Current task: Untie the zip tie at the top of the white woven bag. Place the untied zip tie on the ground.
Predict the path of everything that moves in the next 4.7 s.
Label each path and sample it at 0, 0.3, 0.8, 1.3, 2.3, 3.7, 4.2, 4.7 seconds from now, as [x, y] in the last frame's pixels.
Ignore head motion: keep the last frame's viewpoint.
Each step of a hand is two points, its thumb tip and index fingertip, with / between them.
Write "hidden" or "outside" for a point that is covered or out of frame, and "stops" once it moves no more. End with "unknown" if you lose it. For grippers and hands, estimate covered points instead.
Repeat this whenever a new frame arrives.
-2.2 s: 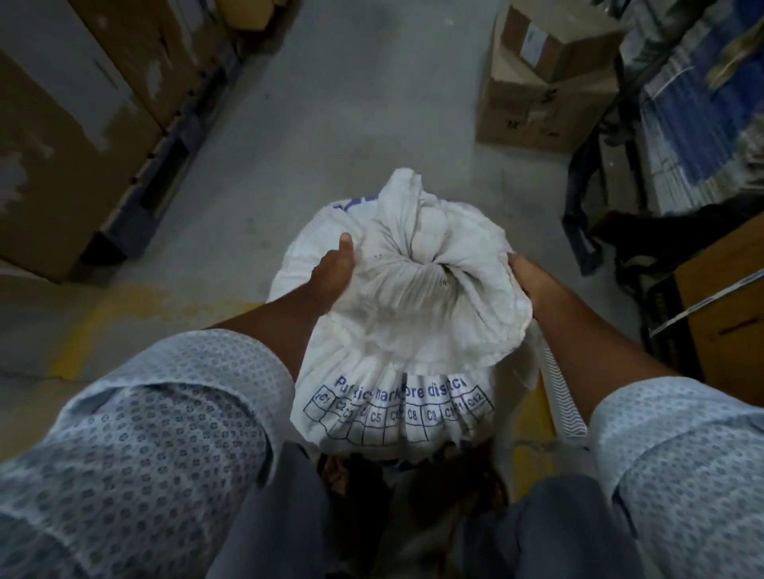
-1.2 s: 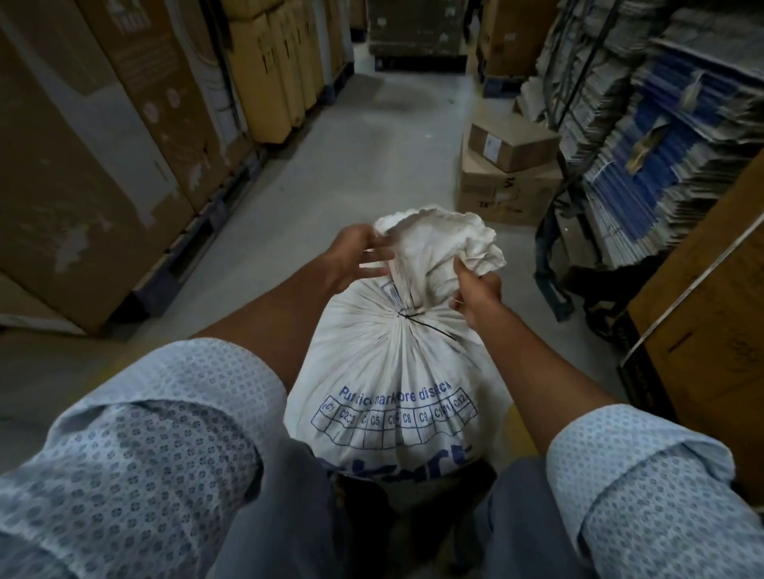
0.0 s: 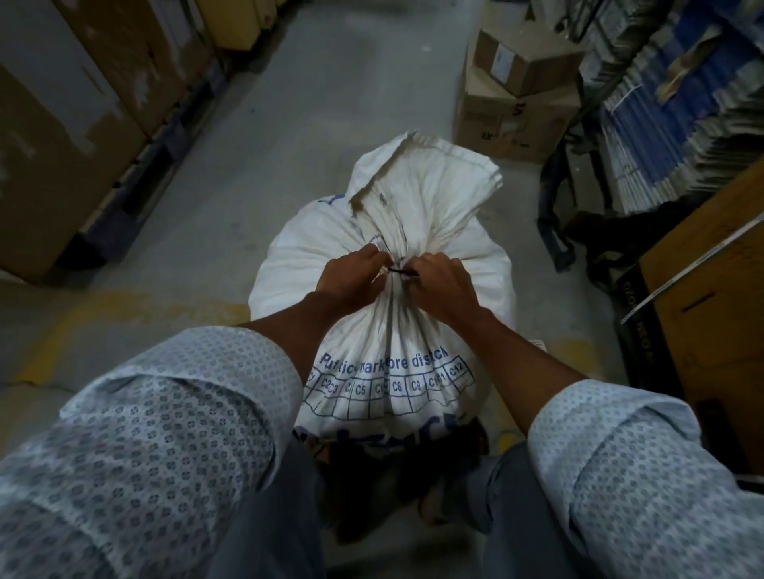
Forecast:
white woven bag with blue print: [388, 304] [386, 300] [387, 299] [387, 299] [385, 299] [379, 267] stops
black zip tie: [402, 272] [398, 268] [405, 271] [412, 270] [440, 270] [579, 362] [555, 372] [576, 375]
left hand: [382, 277]/[386, 262] [387, 271]/[388, 266] [391, 268]/[390, 265] [391, 267]/[396, 262] [356, 306]/[348, 305] [567, 358]/[570, 360] [546, 370]/[545, 372] [567, 342]/[570, 349]
right hand: [411, 280]/[412, 271] [404, 274]/[407, 267] [419, 277]/[417, 272] [433, 275]/[435, 276] [457, 273]/[465, 278] [591, 414]/[590, 418] [571, 408]/[567, 409] [582, 393]/[582, 402]

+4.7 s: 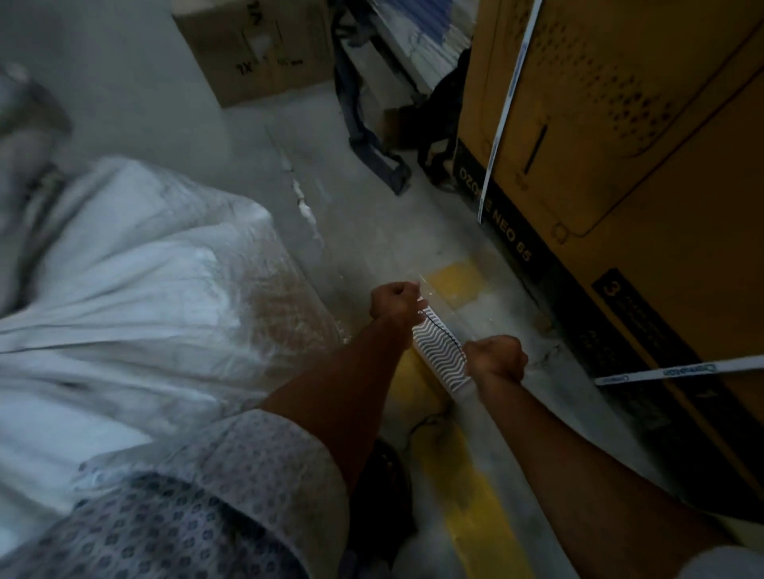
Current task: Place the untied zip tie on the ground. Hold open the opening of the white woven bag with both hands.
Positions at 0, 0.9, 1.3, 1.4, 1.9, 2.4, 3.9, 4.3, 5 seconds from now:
white woven bag with blue print: [143, 304] [198, 365] [214, 365] [213, 369] [186, 374] [211, 373] [200, 380] [219, 367] [208, 360]
left hand: [416, 285]/[422, 294] outside outside outside outside outside outside outside outside
right hand: [465, 342]/[473, 351] outside outside outside unknown

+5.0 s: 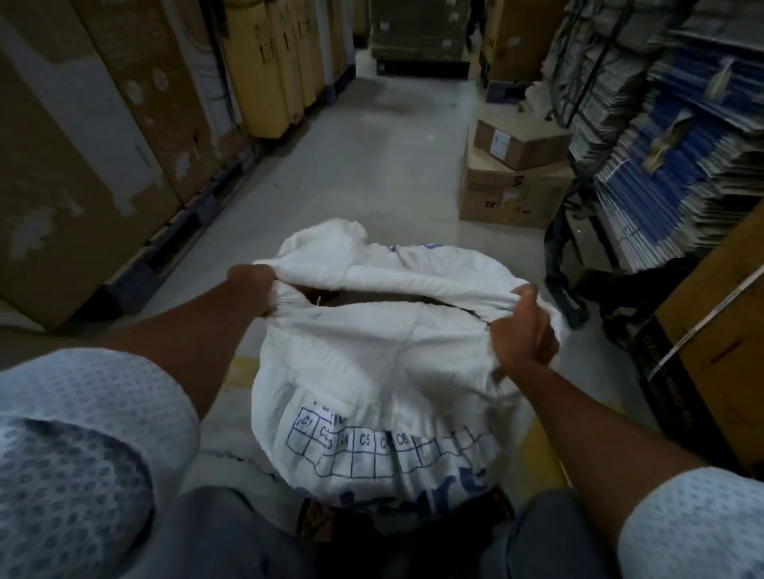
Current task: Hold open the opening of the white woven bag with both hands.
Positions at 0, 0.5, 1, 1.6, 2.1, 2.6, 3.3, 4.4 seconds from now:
left hand: [272, 275]/[261, 274] [338, 267]/[317, 238] [301, 256]/[300, 267] [345, 268]/[335, 264] [340, 263]/[336, 258] [355, 260]/[323, 265] [276, 301]/[312, 294] [385, 299]/[405, 273]
right hand: [505, 321]/[516, 294] [430, 273]/[451, 243] [441, 245]/[453, 258] [431, 268]/[445, 268] [441, 311]/[457, 279] [481, 284]/[475, 288] [384, 361]/[389, 321] [434, 353]/[465, 308]

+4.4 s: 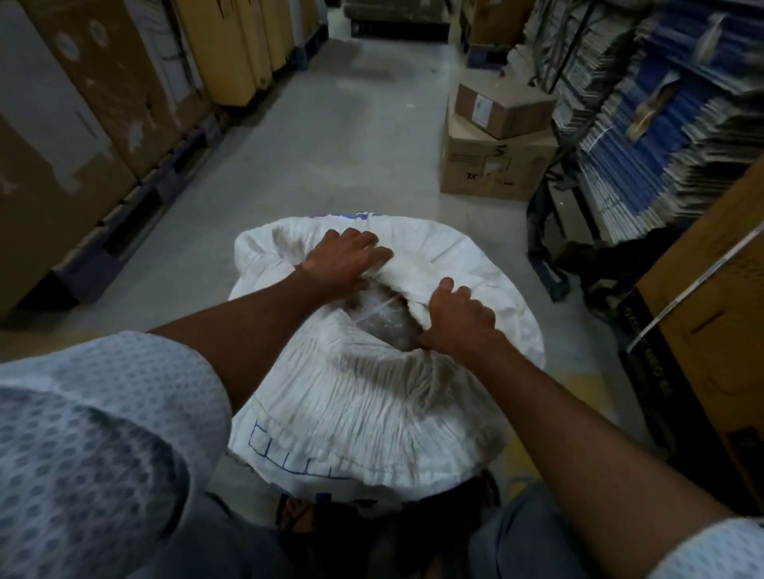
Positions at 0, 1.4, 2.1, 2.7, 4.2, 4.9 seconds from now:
white woven bag with blue print: [382, 358] [379, 352] [369, 348] [379, 354] [379, 345] [383, 352]
left hand: [360, 280]/[382, 251] [311, 187]/[312, 218] [301, 315]/[277, 264] [342, 298]/[330, 247] [402, 252]/[407, 268] [352, 293]/[332, 258]
right hand: [415, 338]/[447, 287] [347, 236]/[349, 232] [389, 253]/[399, 217] [436, 290]/[445, 255] [404, 227]/[404, 227] [433, 296]/[454, 267]

